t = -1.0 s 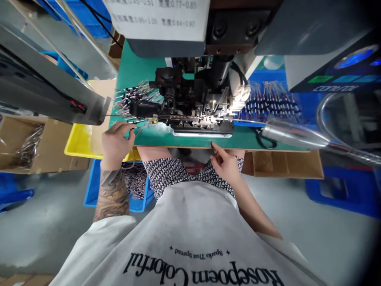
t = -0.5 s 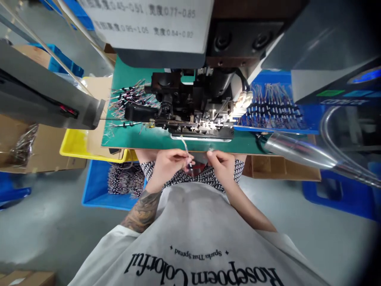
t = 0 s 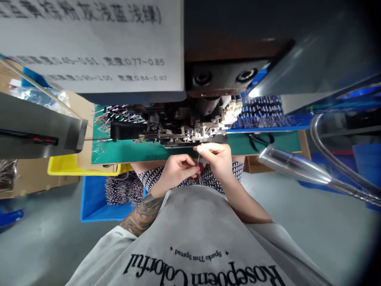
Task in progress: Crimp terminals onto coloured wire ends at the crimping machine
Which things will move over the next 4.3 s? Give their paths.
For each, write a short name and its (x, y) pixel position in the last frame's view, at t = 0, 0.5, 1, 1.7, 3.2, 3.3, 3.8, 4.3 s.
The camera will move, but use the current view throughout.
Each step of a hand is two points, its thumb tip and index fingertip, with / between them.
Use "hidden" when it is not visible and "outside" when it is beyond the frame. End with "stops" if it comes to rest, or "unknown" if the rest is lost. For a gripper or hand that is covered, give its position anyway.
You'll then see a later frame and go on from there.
multicoloured wire harness: (198, 165) (197, 153) (198, 157) (196, 151) (194, 147) (194, 146) stops
left hand: (201, 168)/(195, 169) (201, 165)/(194, 165) (203, 160)/(198, 158) (199, 154)/(194, 152) (197, 150)/(194, 150) stops
right hand: (196, 147)/(195, 151) (193, 152)/(196, 157) (197, 143)/(196, 146) (199, 146)/(194, 148) (199, 139)/(196, 150) (199, 138)/(195, 149) (197, 142)/(192, 146) (199, 138)/(196, 149)

